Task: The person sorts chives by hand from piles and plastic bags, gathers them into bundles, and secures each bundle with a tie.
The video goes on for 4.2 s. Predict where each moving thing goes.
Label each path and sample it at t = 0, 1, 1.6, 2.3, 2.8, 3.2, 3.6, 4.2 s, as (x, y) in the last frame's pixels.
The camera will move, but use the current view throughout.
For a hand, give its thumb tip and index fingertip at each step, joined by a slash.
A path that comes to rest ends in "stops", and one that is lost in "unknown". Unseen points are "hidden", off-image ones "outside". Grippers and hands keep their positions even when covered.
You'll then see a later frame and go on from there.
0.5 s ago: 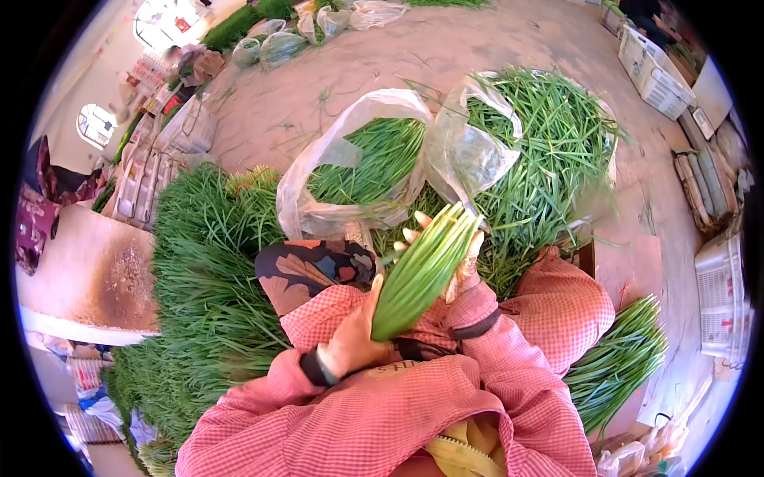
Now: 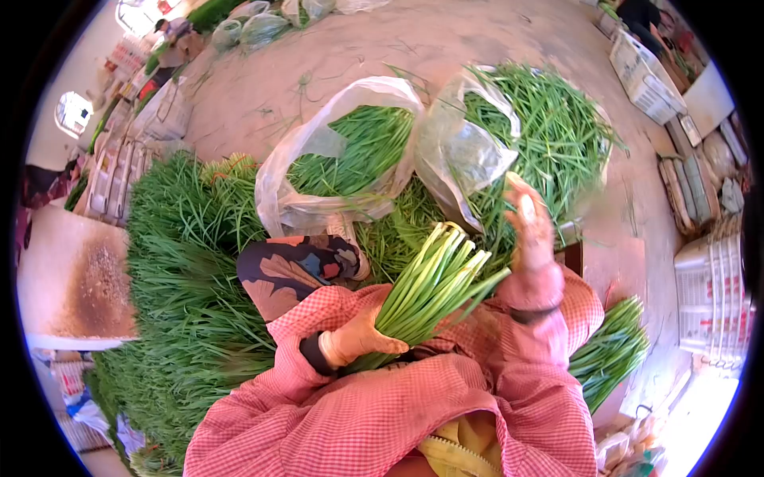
bunch of green chives: (424, 292) (418, 297) (396, 294) (658, 408) (613, 361) (590, 341) (587, 347) (587, 347)
red plastic tie: hidden hidden hidden (607, 292) (607, 292) (607, 292) (607, 292) (618, 366)
left hand: (409, 357)/(427, 312) (408, 328)/(401, 295) (390, 342)/(405, 310) (657, 370)/(661, 307) (624, 347)/(618, 296) (616, 350)/(611, 301) (623, 310)/(612, 292) (608, 290)/(604, 286)
right hand: (522, 202)/(507, 182) (499, 229)/(543, 143) (514, 235)/(552, 199) (681, 389)/(684, 372) (620, 351)/(645, 362) (615, 347)/(609, 342) (623, 376)/(621, 380) (622, 374)/(619, 373)

